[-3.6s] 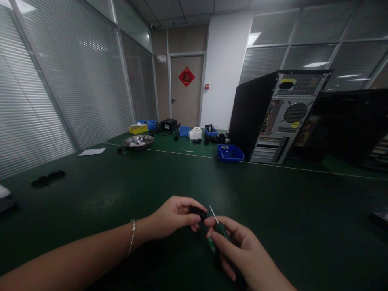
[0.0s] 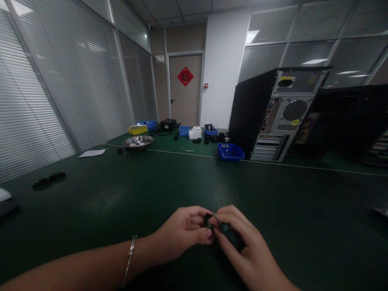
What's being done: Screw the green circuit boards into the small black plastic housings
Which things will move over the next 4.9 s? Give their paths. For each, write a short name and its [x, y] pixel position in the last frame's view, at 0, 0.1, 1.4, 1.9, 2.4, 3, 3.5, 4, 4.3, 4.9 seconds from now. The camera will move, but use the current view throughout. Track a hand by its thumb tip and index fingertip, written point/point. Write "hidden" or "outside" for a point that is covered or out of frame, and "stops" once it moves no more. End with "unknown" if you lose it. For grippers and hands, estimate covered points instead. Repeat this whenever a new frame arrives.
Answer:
green-handled screwdriver: [225, 230] [224, 229] [225, 233] [226, 229] [223, 232] [225, 231] [227, 225] [228, 220] [228, 213] [221, 228]
small black plastic housing: [207, 221] [207, 221] [207, 222] [206, 222] [205, 221] [194, 197] [143, 163] [158, 167] [191, 197] [197, 211]
small green circuit board: [210, 227] [210, 227] [212, 229] [210, 229] [210, 227] [197, 202] hidden hidden hidden [197, 211]
left hand: [217, 236]/[217, 223] [217, 236]/[217, 221] [215, 240]/[210, 220] [214, 239]/[212, 220] [215, 237]/[212, 219] [200, 202]/[199, 193] [141, 158]/[143, 157] [159, 166]/[163, 164] [192, 194]/[201, 194] [203, 220]/[211, 205]
right hand: [218, 231]/[210, 228] [218, 231]/[209, 228] [216, 235]/[211, 231] [216, 233]/[210, 227] [216, 235]/[211, 229] [219, 233]/[208, 217] [218, 228]/[211, 222] [221, 223]/[215, 215] [223, 216]/[217, 202] [217, 232]/[204, 216]

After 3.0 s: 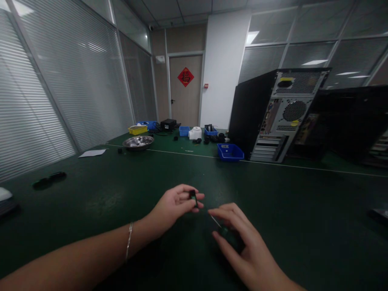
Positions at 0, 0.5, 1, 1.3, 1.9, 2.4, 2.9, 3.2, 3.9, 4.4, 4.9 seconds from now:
green-handled screwdriver: [224, 230] [226, 225] [227, 220] [227, 213] [220, 228] [221, 227] [221, 228] [221, 228] [221, 229] [221, 228] [222, 233]
small black plastic housing: [193, 197] [143, 163] [158, 167] [191, 197] [197, 210] [198, 211] stops
small green circuit board: [196, 202] hidden hidden hidden [196, 210] [197, 211] [198, 214] stops
left hand: [199, 202]/[199, 193] [141, 158]/[143, 157] [159, 166]/[163, 164] [192, 194]/[201, 194] [202, 219]/[211, 204] [201, 218]/[208, 210] [202, 221]/[209, 215] [202, 221]/[208, 214] [203, 222]/[209, 214] stops
right hand: [218, 233]/[207, 217] [217, 228]/[210, 222] [220, 222]/[214, 214] [223, 216]/[216, 202] [216, 231]/[203, 216] [217, 229]/[204, 215] [216, 230]/[203, 217] [216, 230]/[203, 217] [216, 231]/[202, 218] [217, 231]/[203, 219] [216, 234]/[202, 223]

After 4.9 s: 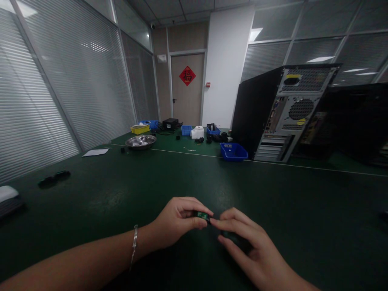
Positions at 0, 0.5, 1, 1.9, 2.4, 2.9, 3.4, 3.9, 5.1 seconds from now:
green-handled screwdriver: [228, 235] [229, 229] [228, 230] [228, 231] [228, 232] [228, 232] [231, 226] [231, 227] [229, 230]
small black plastic housing: [202, 216] [202, 211] [204, 206] [206, 214] [206, 217] [206, 214] [201, 201] [192, 197] [203, 209]
small green circuit board: [203, 216] [201, 211] [203, 208] [206, 215] [205, 217] [205, 214] [203, 206] hidden [202, 210]
left hand: [209, 226]/[216, 216] [207, 223]/[209, 202] [208, 218]/[214, 204] [204, 213]/[212, 217] [205, 214]/[214, 218] [204, 213]/[213, 213] [204, 207]/[204, 200] [196, 191]/[196, 189] [203, 211]/[205, 212]
right hand: [222, 236]/[207, 225] [222, 231]/[209, 216] [222, 234]/[209, 216] [222, 233]/[208, 217] [223, 233]/[208, 218] [222, 233]/[207, 218] [223, 227]/[212, 213] [222, 228]/[211, 214] [222, 232]/[209, 216]

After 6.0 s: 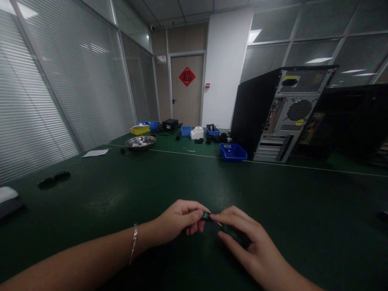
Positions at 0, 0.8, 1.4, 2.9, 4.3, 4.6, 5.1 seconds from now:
small black plastic housing: [206, 217] [198, 229] [195, 220] [209, 227] [209, 216] [203, 211] [200, 209]
small green circuit board: [206, 216] [206, 247] [206, 247] [214, 231] [210, 226] hidden hidden
left hand: [205, 212]/[211, 219] [211, 243]/[203, 234] [205, 245]/[206, 214] [220, 259]/[214, 224] [214, 224]/[220, 217] [206, 208]/[212, 212] [202, 207]/[207, 209]
right hand: [220, 231]/[207, 218] [222, 225]/[211, 210] [218, 241]/[208, 224] [216, 239]/[210, 231] [218, 238]/[208, 216] stops

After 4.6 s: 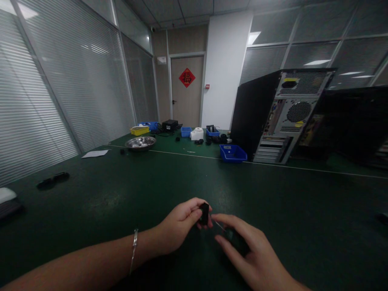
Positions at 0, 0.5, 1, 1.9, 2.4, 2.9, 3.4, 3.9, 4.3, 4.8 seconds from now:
green-handled screwdriver: [229, 234] [231, 233] [234, 227] [238, 235] [239, 223] [201, 203] [197, 207] [193, 213] stops
small black plastic housing: [204, 213] [201, 211] [198, 208] [205, 219] [202, 214] [181, 200] [177, 200] [174, 203] stops
small green circuit board: hidden hidden hidden [204, 220] [201, 211] [177, 200] [175, 199] [173, 201] stops
left hand: [207, 210]/[213, 214] [203, 209]/[208, 211] [199, 207]/[207, 206] [206, 230]/[210, 211] [205, 217]/[209, 207] [180, 203]/[190, 194] [175, 199]/[184, 199] [173, 201]/[183, 201] [175, 205]/[184, 202] [174, 204]/[183, 204]
right hand: [219, 241]/[209, 222] [219, 238]/[211, 219] [223, 231]/[217, 218] [228, 238]/[220, 225] [224, 222]/[221, 219] [198, 193]/[195, 193] [193, 214]/[186, 200] [190, 218]/[181, 206] stops

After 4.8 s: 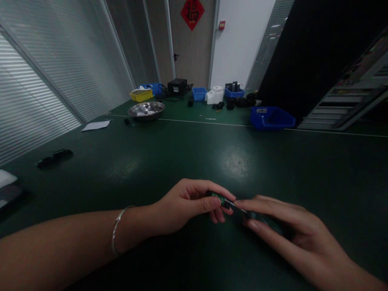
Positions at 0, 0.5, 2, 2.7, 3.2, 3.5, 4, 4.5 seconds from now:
green-handled screwdriver: [257, 217] [257, 223] [260, 215] [259, 218] [260, 219] [262, 215] [266, 210] [270, 218]
small black plastic housing: [219, 200] [221, 202] [218, 196] [221, 200] [223, 198] [221, 199] [218, 221] [223, 242]
small green circuit board: [221, 200] [222, 201] [219, 196] [223, 201] [225, 199] [220, 199] [228, 229] [240, 270]
left hand: [225, 203]/[238, 201] [226, 206]/[240, 204] [224, 201]/[234, 193] [224, 202]/[236, 198] [227, 201]/[235, 194] [221, 191]/[228, 195] [238, 245]/[232, 231] outside/[243, 233]
right hand: [247, 222]/[231, 204] [247, 228]/[230, 210] [249, 218]/[233, 203] [247, 221]/[230, 204] [248, 222]/[230, 203] [252, 219]/[237, 202] [254, 211]/[241, 195] [252, 225]/[242, 209]

